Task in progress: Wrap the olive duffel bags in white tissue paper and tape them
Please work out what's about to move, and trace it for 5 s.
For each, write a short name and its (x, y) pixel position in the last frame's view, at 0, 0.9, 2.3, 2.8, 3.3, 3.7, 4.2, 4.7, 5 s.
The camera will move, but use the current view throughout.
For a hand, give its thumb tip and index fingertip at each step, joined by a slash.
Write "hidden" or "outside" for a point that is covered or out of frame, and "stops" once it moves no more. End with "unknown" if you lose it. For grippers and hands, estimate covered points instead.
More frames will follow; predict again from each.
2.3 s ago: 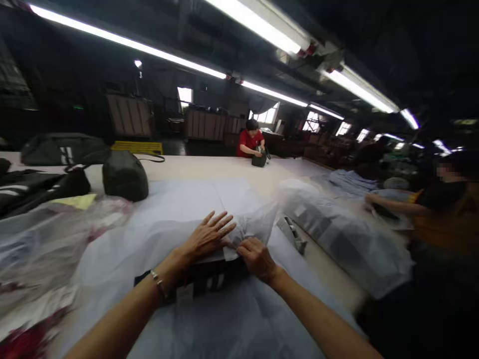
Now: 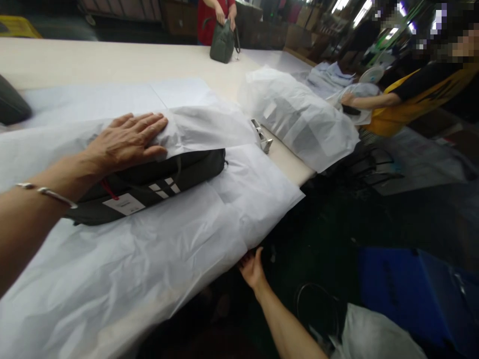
white tissue paper sheet: (142, 224) (156, 237) (92, 179) (114, 199) (115, 179) (64, 174) (50, 169) (49, 153) (72, 155)
left hand: (163, 146)/(163, 120) (161, 148)/(163, 122) outside/(67, 121) unknown
right hand: (262, 247)/(246, 248) (268, 282)/(263, 278) (141, 86)/(147, 93) (157, 98)/(153, 96) (163, 96)/(163, 96) (168, 99)/(161, 96) (166, 98)/(157, 95) (218, 141)/(224, 142) (235, 147)/(246, 137)

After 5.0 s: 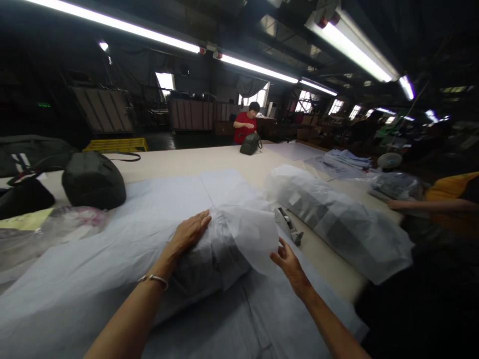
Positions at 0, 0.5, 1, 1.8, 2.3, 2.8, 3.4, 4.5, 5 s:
white tissue paper sheet: (153, 259) (161, 257) (159, 262) (131, 286) (135, 277) (136, 275) (139, 269) (134, 273) (136, 275)
strip of clear tape: hidden hidden (270, 229) (226, 237) (239, 239) (219, 233) (216, 223) (220, 236) (217, 230)
left hand: (209, 217)/(208, 213) (208, 219)/(206, 213) (213, 222)/(209, 224) (215, 222)/(210, 229) (223, 240)/(220, 232) (217, 222)/(219, 223) (214, 211)/(213, 208) (215, 206)/(215, 200) (214, 207)/(213, 199)
right hand: (275, 256)/(282, 241) (286, 216)/(288, 221) (273, 225)/(274, 224) (234, 246)/(234, 248) (244, 246)/(244, 249) (223, 245)/(220, 239) (225, 236)/(220, 234) (226, 255)/(225, 256) (222, 244)/(222, 242)

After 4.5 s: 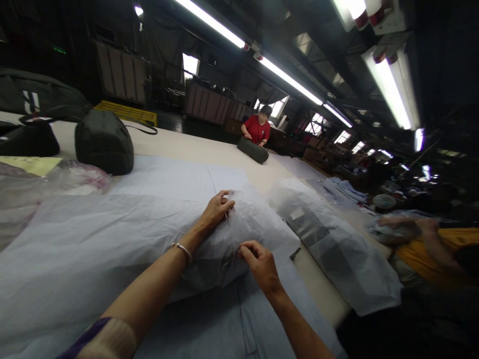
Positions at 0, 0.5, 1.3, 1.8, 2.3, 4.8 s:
white tissue paper sheet: (146, 247) (146, 249) (158, 243) (163, 242) (183, 234) (212, 242)
strip of clear tape: (235, 231) (233, 225) (227, 208) hidden hidden hidden
left hand: (236, 201)/(234, 195) (233, 201)/(231, 194) (228, 199)/(228, 194) (237, 224)/(236, 215) (231, 221)/(229, 212) (229, 223)/(226, 211)
right hand: (239, 251)/(236, 253) (241, 240)/(238, 238) (227, 217)/(224, 210) (259, 200)/(258, 196) (275, 208)/(275, 212) (284, 235)/(276, 234)

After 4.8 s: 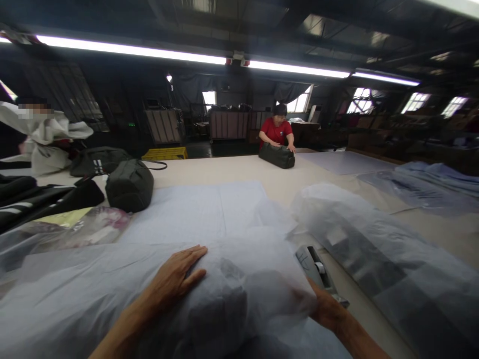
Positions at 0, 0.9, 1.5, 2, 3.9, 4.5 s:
white tissue paper sheet: (172, 304) (201, 289) (202, 296) (163, 308) (126, 308) (120, 324)
strip of clear tape: hidden hidden (347, 305) (337, 288) hidden hidden
left hand: (203, 271)/(206, 251) (199, 264)/(201, 247) (202, 263)/(202, 247) (204, 268)/(207, 255) (204, 268)/(208, 260) (123, 257)/(118, 262)
right hand: (295, 289)/(286, 283) (347, 293)/(346, 299) (349, 298)/(355, 308) (331, 278)/(339, 282) (184, 260)/(189, 241) (180, 279)/(187, 258)

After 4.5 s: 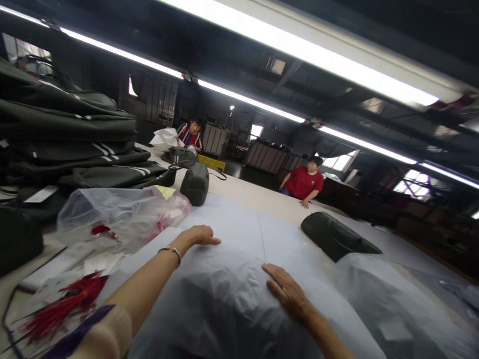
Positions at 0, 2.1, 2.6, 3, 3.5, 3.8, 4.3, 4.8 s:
white tissue paper sheet: (213, 294) hidden (229, 299) (226, 292) (219, 288) (217, 282) stops
right hand: (267, 282)/(263, 268) outside unknown

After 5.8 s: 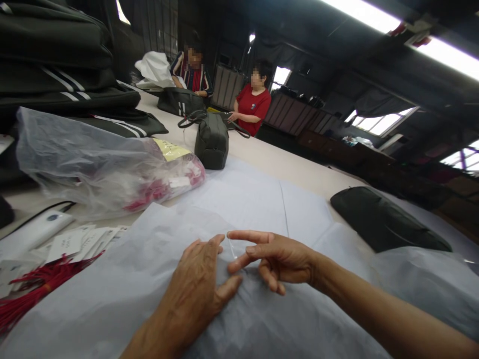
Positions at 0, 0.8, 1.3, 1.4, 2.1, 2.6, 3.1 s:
white tissue paper sheet: (228, 314) (231, 313) (231, 313) (231, 313) (234, 306) (239, 300) (240, 302)
left hand: (230, 271)/(227, 240) (231, 275)/(241, 251) (232, 276)/(236, 266) (232, 275)/(236, 266) (233, 274)/(236, 270) stops
right hand: (251, 250)/(231, 237) (245, 251)/(234, 236) (247, 256)/(233, 239) (248, 256)/(233, 240) (251, 243)/(235, 232) (259, 234)/(242, 238) unknown

